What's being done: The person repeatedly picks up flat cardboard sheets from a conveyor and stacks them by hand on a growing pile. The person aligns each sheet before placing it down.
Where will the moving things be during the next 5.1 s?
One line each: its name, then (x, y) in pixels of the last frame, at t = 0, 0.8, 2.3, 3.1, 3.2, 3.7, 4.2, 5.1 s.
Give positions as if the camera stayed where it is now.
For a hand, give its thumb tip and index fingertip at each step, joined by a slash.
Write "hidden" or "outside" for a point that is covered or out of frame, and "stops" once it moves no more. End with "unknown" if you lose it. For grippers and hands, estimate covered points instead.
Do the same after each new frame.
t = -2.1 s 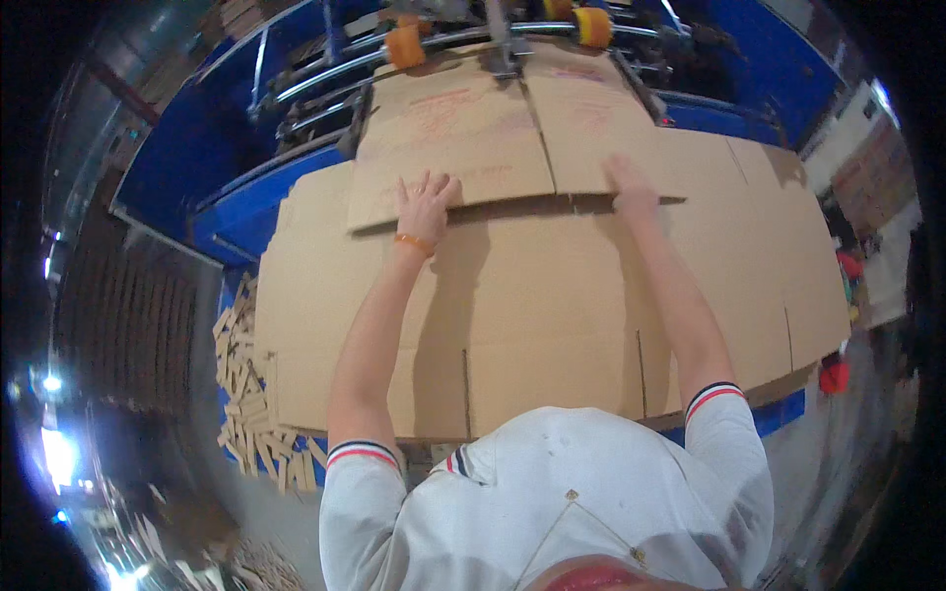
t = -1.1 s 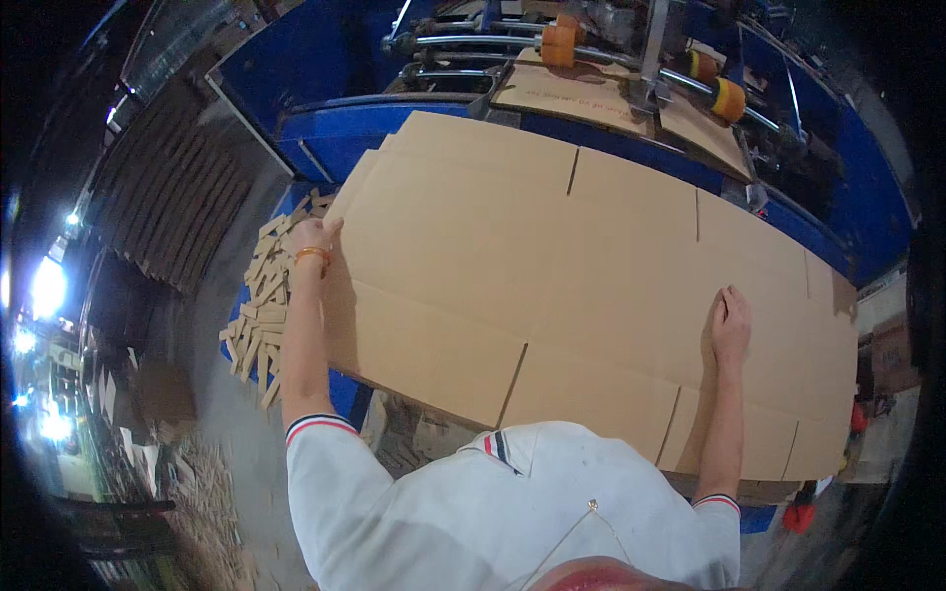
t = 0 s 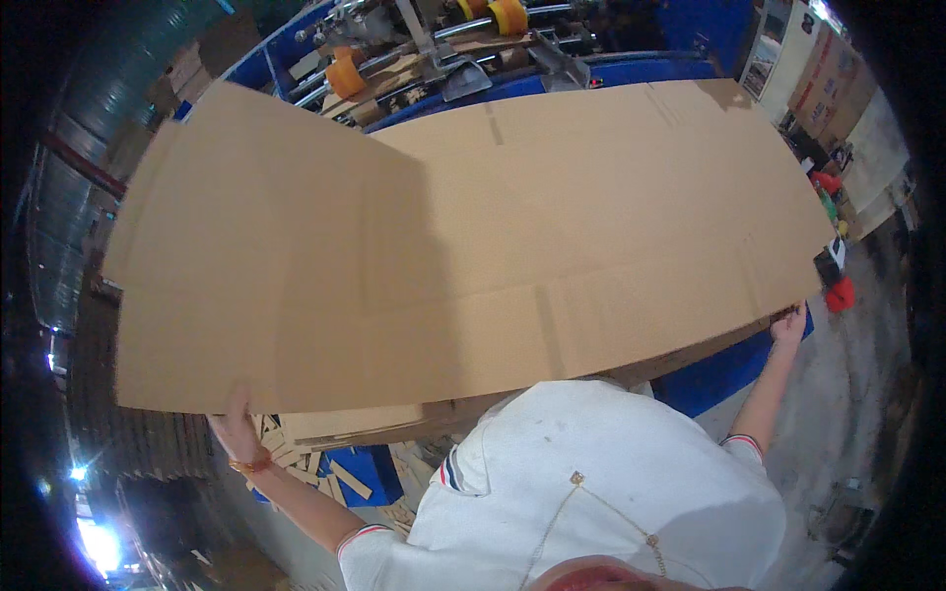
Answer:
printed cardboard box blank: (473, 251) (489, 210) (488, 217) (467, 195) (452, 178) (421, 111) (425, 81) (425, 81)
printed cardboard box blank: hidden (557, 344) (557, 344) (557, 344) (557, 344) (557, 344) (443, 255) (453, 254)
left hand: (230, 384)/(222, 373) (424, 347)/(435, 308) (308, 237)/(316, 266) (450, 341)/(422, 286) (440, 299)/(415, 252) (386, 191)/(352, 178) (263, 334)/(261, 350) (226, 406)/(251, 344)
right hand: (798, 295)/(791, 288) (630, 273)/(619, 236) (622, 135)/(631, 148) (585, 274)/(569, 234) (570, 234)/(552, 199) (529, 131)/(528, 105) (564, 180)/(562, 156) (589, 276)/(584, 241)

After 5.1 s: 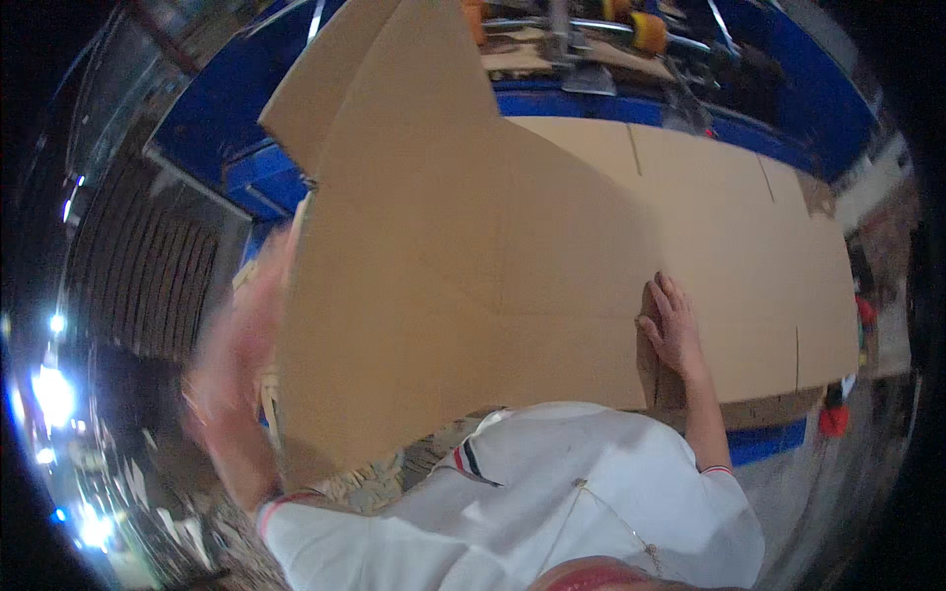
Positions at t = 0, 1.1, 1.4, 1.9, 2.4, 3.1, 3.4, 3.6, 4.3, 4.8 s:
printed cardboard box blank: (562, 259) (614, 217) (604, 204) (575, 119) (526, 59) (526, 59) (526, 59) (526, 59) hidden hidden
printed cardboard box blank: hidden (595, 371) (595, 371) (595, 371) (595, 371) (595, 371) (595, 371) (524, 247) (604, 260) (589, 251)
left hand: (259, 336)/(308, 271) (430, 305)/(444, 265) (477, 324)/(512, 294) (497, 183)/(517, 156) (376, 200)/(360, 198) (254, 187)/(261, 198) (375, 269)/(334, 260) (345, 252)/(340, 271) (389, 384)/(426, 302) (260, 280)/(252, 268)
right hand: (648, 317)/(657, 283) (734, 316)/(749, 288) (617, 351)/(628, 309) (624, 195)/(633, 166) (652, 225)/(659, 204) (657, 220)/(660, 205) (664, 219)/(666, 205) (660, 216)/(662, 203) (649, 262)/(655, 238) (803, 419)/(798, 408)

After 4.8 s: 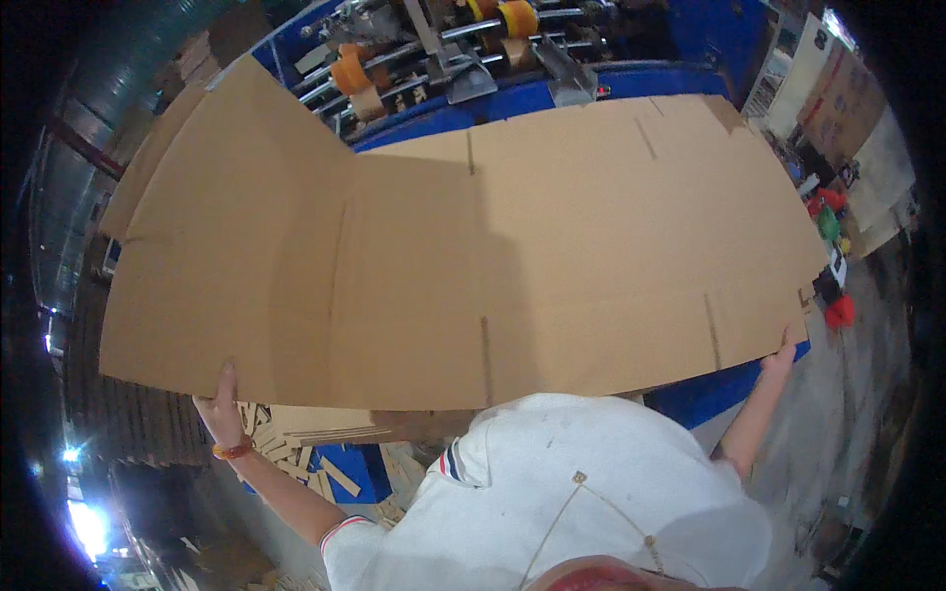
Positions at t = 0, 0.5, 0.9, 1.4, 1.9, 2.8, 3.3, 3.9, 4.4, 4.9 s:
printed cardboard box blank: (495, 251) (502, 213) (497, 209) (491, 224) (476, 207) (452, 144) (417, 90) stops
printed cardboard box blank: hidden (529, 356) (529, 356) (529, 356) (529, 356) (529, 356) (529, 356) (440, 265) (479, 264) (467, 268)
left hand: (229, 368)/(220, 359) (365, 342)/(354, 302) (438, 354)/(463, 320) (426, 364)/(453, 330) (428, 340)/(450, 313) (404, 246)/(424, 218) (279, 320)/(255, 314) (235, 344)/(219, 355) (320, 432)/(299, 406) (255, 372)/(242, 365)
right hand: (793, 324)/(786, 316) (668, 248)/(670, 218) (599, 307)/(584, 284) (605, 325)/(581, 298) (597, 301)/(575, 274) (570, 197)/(541, 174) (595, 168)/(595, 148) (609, 196)/(609, 180) (719, 282)/(730, 272) (783, 318)/(781, 308)

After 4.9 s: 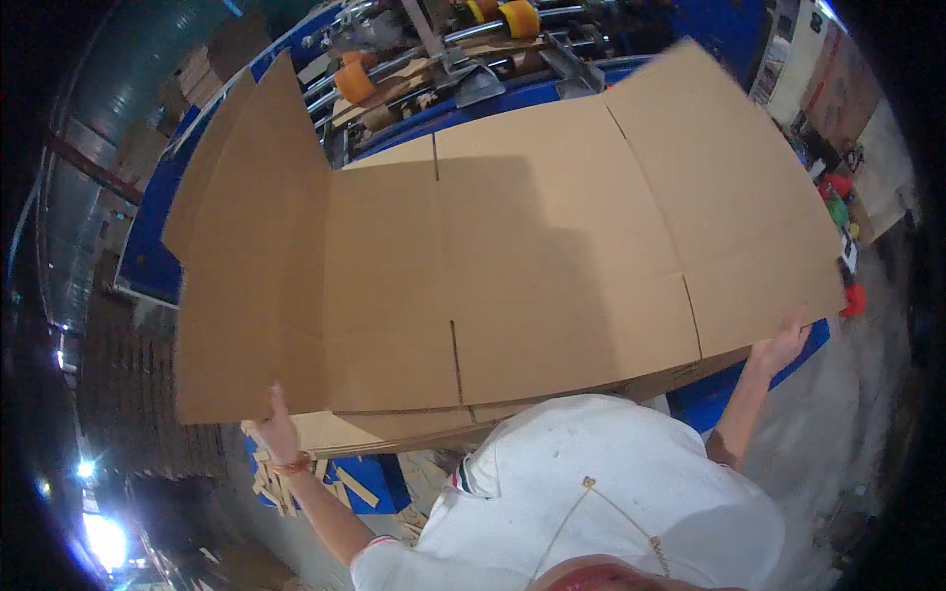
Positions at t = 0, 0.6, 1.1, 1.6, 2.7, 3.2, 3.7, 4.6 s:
printed cardboard box blank: (495, 266) (515, 210) (489, 154) (432, 86) (432, 86) (432, 86) hidden hidden
printed cardboard box blank: hidden (554, 366) (554, 366) (554, 366) (504, 264) (494, 265) (510, 237) (488, 152)
left hand: (270, 384)/(257, 376) (451, 362)/(474, 321) (431, 287)/(454, 252) (386, 232)/(369, 203) (323, 450)/(313, 424) (235, 386)/(220, 378) (356, 361)/(337, 345) (427, 247)/(444, 211)
right hand: (800, 306)/(798, 296) (633, 306)/(606, 283) (611, 229)/(583, 207) (590, 141)/(594, 120) (654, 286)/(652, 268) (803, 317)/(793, 307) (715, 257)/(723, 234) (577, 201)/(554, 175)

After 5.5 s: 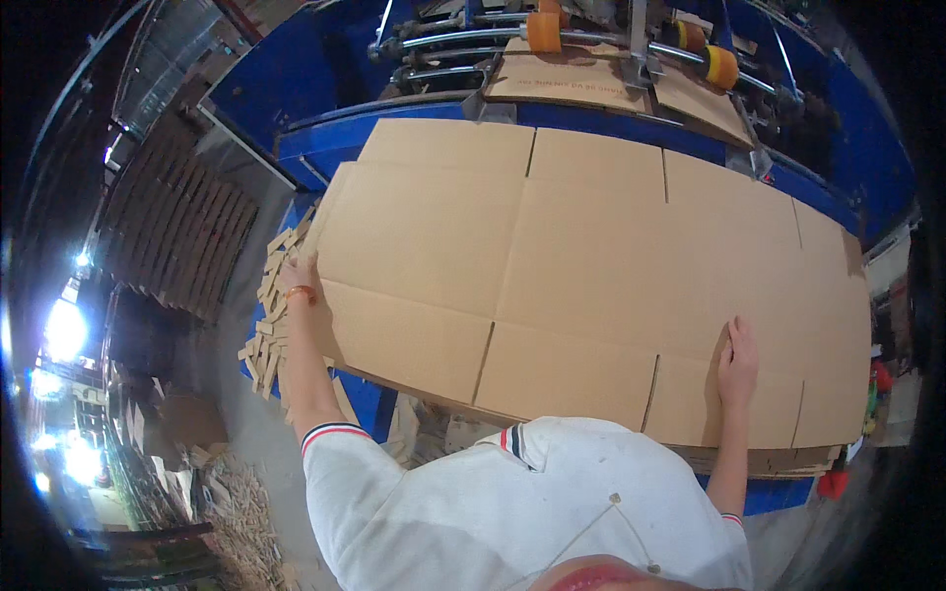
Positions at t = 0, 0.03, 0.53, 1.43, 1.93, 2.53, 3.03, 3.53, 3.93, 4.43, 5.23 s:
printed cardboard box blank: (576, 266) (578, 266) (601, 276) (639, 256) (637, 232) (626, 132) (618, 78) (618, 78) (618, 78) (618, 78) hidden
printed cardboard box blank: hidden hidden hidden (591, 385) (591, 385) (591, 385) (591, 385) (627, 266) (617, 265) (603, 267) (603, 267)
left hand: (310, 255)/(292, 259) (310, 250)/(292, 254) (281, 323)/(307, 281) (406, 267)/(403, 252) (511, 312)/(548, 289) (532, 199)/(543, 166) (375, 232)/(356, 235) (420, 149)/(400, 161) (409, 134)/(400, 141) (349, 200)/(345, 200) (327, 196)/(326, 209)
right hand: (733, 342)/(735, 320) (734, 344)/(735, 323) (729, 383)/(738, 364) (777, 384)/(792, 370) (682, 355)/(677, 325) (719, 239)/(724, 207) (718, 309)/(721, 287) (733, 317)/(730, 296) (745, 322)/(740, 299) (746, 327)/(744, 307) (743, 319)/(741, 301)

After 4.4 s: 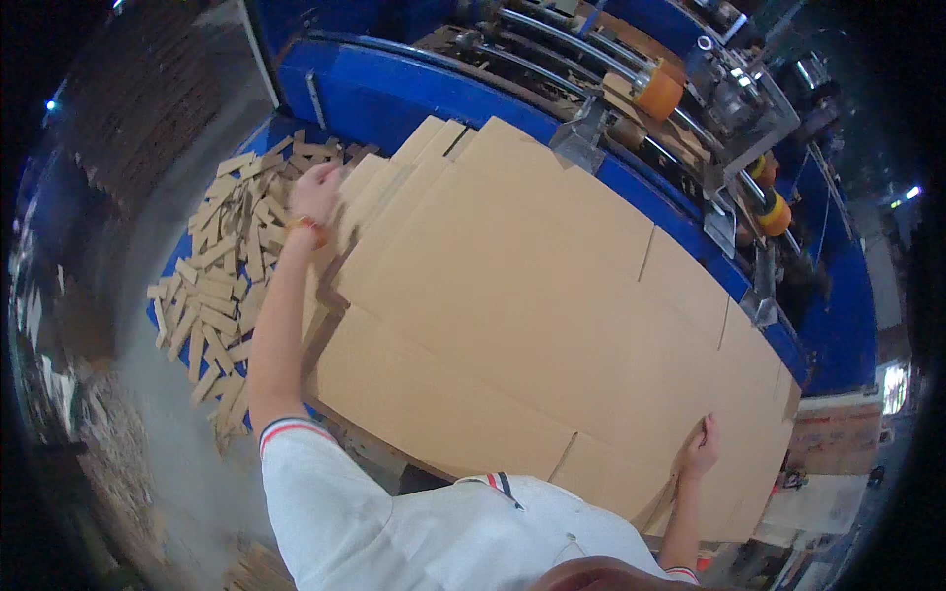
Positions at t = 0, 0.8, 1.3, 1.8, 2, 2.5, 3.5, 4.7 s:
printed cardboard box blank: (599, 347) (599, 347) (627, 354) (664, 398) (643, 382) (660, 383) (659, 317) (696, 185)
left hand: (345, 167)/(335, 162) (322, 154)/(308, 165) (372, 214)/(333, 205) outside/(678, 507) (488, 496)/(480, 439) (362, 288)/(345, 260) (565, 364)/(613, 364) (381, 226)/(354, 217)
right hand: (703, 438)/(707, 421) (703, 432)/(707, 417) (700, 419)/(704, 405) (684, 429)/(692, 416) (695, 492)/(704, 493) (708, 537)/(707, 529) (684, 433)/(694, 407) (709, 389)/(717, 377)

